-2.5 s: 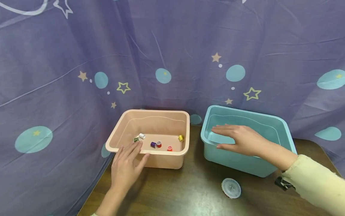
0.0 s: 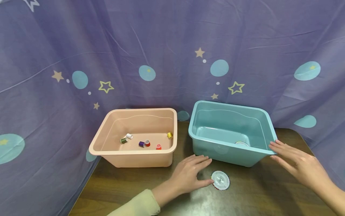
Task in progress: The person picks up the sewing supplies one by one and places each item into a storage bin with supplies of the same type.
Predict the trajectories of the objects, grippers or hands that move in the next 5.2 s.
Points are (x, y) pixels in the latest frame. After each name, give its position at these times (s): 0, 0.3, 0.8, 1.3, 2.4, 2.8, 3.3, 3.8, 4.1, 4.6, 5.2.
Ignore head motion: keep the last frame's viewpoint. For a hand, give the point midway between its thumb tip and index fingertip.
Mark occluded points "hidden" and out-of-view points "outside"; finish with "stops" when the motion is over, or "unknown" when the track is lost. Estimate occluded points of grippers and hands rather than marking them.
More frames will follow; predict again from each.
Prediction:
left hand: (209, 171) (208, 172) (208, 173) (213, 175) (215, 175) (217, 178) stops

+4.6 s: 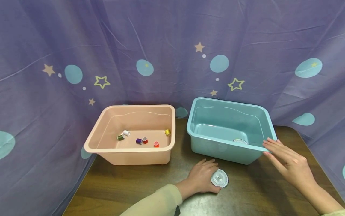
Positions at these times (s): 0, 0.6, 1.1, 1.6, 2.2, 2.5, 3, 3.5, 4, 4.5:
round white wheel of sewing pins: (219, 178) (218, 178) (218, 176) (216, 174) (215, 170) (217, 162) (219, 145) (222, 128) (225, 122) (226, 121)
left hand: (215, 179) (213, 178) (214, 176) (212, 173) (210, 169) (212, 160) (214, 145) (218, 129) (221, 123) (222, 122)

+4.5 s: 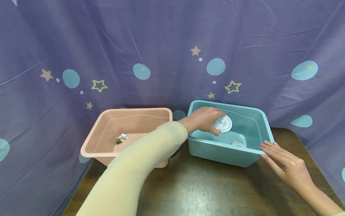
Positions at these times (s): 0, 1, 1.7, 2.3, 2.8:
round white wheel of sewing pins: (223, 124) (227, 126) (229, 129) (222, 143) (222, 143)
left hand: (219, 125) (223, 127) (225, 129) (225, 128) (221, 125)

